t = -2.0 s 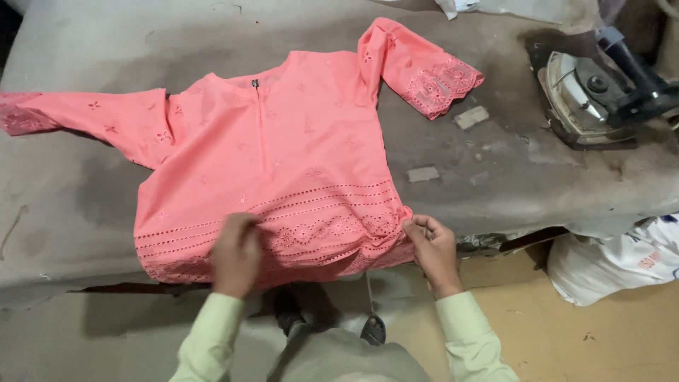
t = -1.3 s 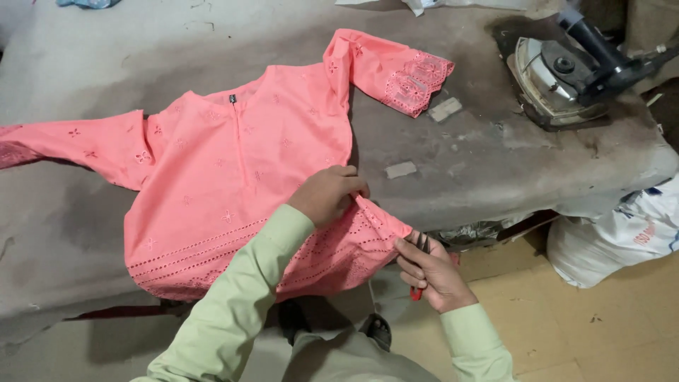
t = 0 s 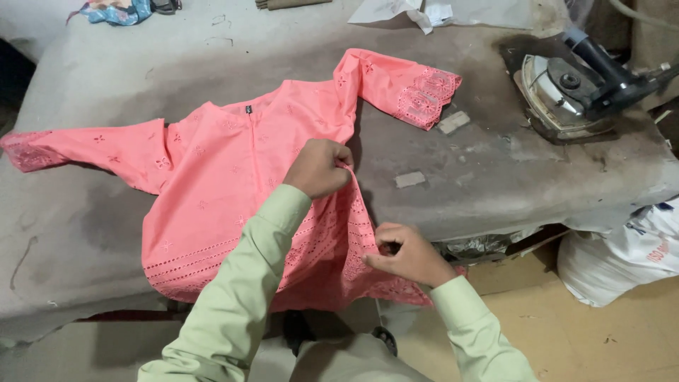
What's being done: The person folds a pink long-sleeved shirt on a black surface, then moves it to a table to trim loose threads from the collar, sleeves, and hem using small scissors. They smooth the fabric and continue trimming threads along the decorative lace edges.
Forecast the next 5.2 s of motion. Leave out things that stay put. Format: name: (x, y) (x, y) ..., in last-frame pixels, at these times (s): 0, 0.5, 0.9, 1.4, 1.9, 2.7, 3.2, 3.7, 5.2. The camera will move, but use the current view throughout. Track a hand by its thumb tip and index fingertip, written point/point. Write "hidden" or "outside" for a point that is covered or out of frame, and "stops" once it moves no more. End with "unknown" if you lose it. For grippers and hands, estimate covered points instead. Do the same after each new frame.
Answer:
pink long-sleeved lace shirt: (261, 204) (261, 206) (267, 204) (264, 167) (250, 94) (247, 98) (236, 81) (222, 77) (220, 82)
small red thread snips: (392, 248) (419, 180) (431, 159) stops
left hand: (342, 175)/(350, 174) (325, 152)/(320, 137) (221, 206)/(176, 201) (165, 147)/(161, 152) (148, 51)/(148, 49) (147, 109)/(141, 105) (146, 78)/(146, 84) (94, 182)/(106, 162) (107, 194)/(100, 204)
right hand: (368, 258)/(375, 257) (393, 179)/(415, 170) (348, 174)/(362, 175) (328, 99)/(342, 102) (303, 17)/(314, 20) (324, 63)/(334, 66) (311, 49)/(322, 40) (334, 141)/(353, 137) (344, 158)/(352, 159)

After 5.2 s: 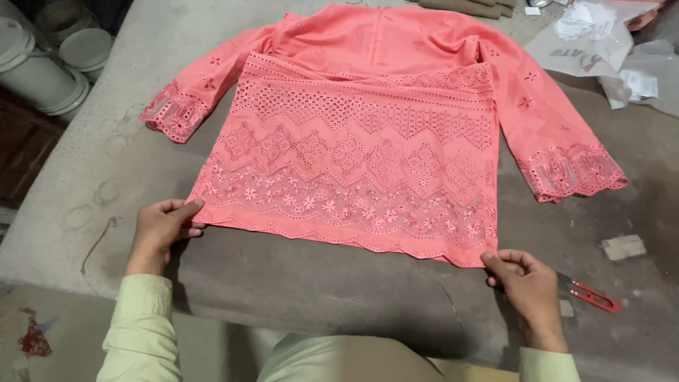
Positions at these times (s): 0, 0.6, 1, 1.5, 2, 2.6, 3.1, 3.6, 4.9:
pink long-sleeved lace shirt: (366, 111) (367, 118) (364, 123) (361, 122) (362, 119) (363, 122) (366, 129) stops
left hand: (203, 201)/(193, 209) (201, 215)/(187, 221) (375, 150)/(375, 151) (488, 147)/(501, 147) (499, 134)/(492, 140) (513, 144)/(508, 141) (516, 206)/(514, 171) (522, 200)/(517, 164) (194, 257)/(171, 240)
right hand: (486, 256)/(492, 258) (491, 267)/(493, 277) (494, 289)/(488, 309) (489, 320)/(488, 337) (490, 328)/(490, 346) (508, 302)/(522, 312) (459, 251)/(504, 229) (455, 245)/(502, 223) (317, 261)/(330, 225)

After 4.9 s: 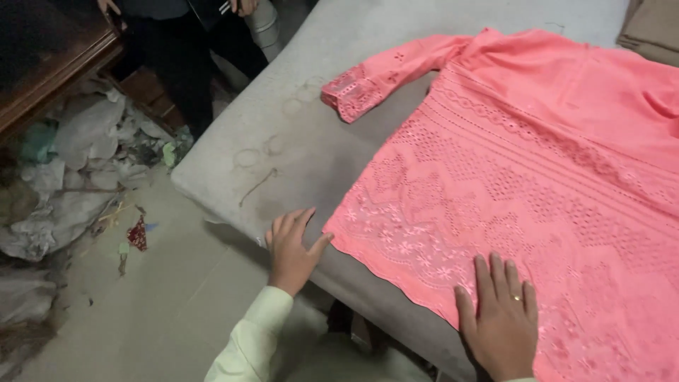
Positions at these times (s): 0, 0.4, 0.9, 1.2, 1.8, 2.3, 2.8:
pink long-sleeved lace shirt: (541, 170) (541, 170) (516, 171) (518, 172) (520, 178) stops
left hand: (334, 236)/(317, 212) (304, 238)/(318, 227) (324, 215)/(329, 224) (330, 213)/(324, 223) (368, 249)/(385, 245) outside outside
right hand: (459, 289)/(479, 258) (319, 246)/(331, 224) (333, 221)/(331, 230) (341, 221)/(340, 220) (390, 256)/(387, 243) outside outside

